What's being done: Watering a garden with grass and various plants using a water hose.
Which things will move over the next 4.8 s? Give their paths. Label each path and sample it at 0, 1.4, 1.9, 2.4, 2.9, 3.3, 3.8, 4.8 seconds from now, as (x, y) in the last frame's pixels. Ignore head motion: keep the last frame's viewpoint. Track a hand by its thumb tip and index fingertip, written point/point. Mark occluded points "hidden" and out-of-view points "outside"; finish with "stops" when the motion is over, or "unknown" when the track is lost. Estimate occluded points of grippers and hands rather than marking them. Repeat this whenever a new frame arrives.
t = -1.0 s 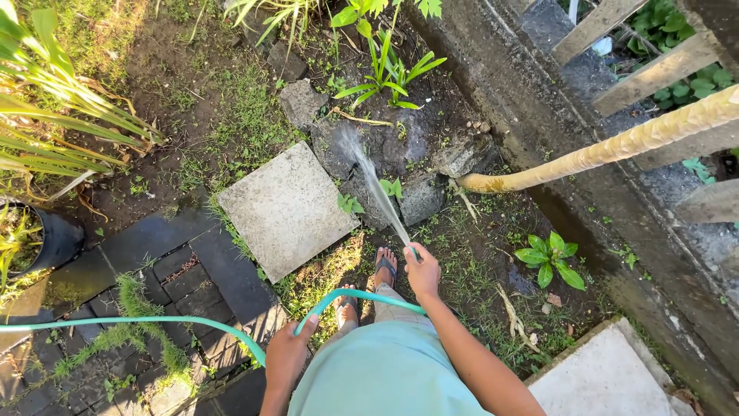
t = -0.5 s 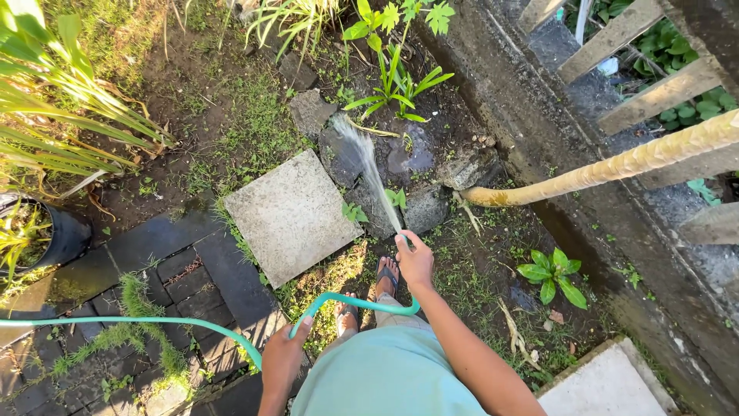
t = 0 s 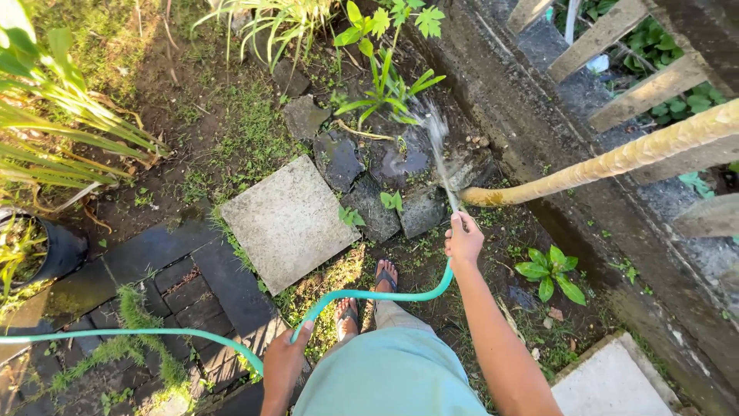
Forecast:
green garden hose: (352, 294) (356, 293) (347, 283) (343, 260) (356, 254) (347, 265) (248, 238) (147, 194)
left hand: (307, 324)/(298, 356) (312, 309)/(301, 340) (306, 310)/(302, 340) (304, 301)/(301, 330) (314, 301)/(309, 325) (301, 304)/(303, 327) (214, 282)/(225, 302) (130, 245)/(142, 270)
right hand: (457, 218)/(456, 212) (467, 236)/(467, 228) (436, 178)/(432, 166) (416, 116)/(411, 107) (413, 128)/(407, 120) (400, 153)/(396, 149) (321, 144)/(323, 140) (185, 60)/(190, 58)

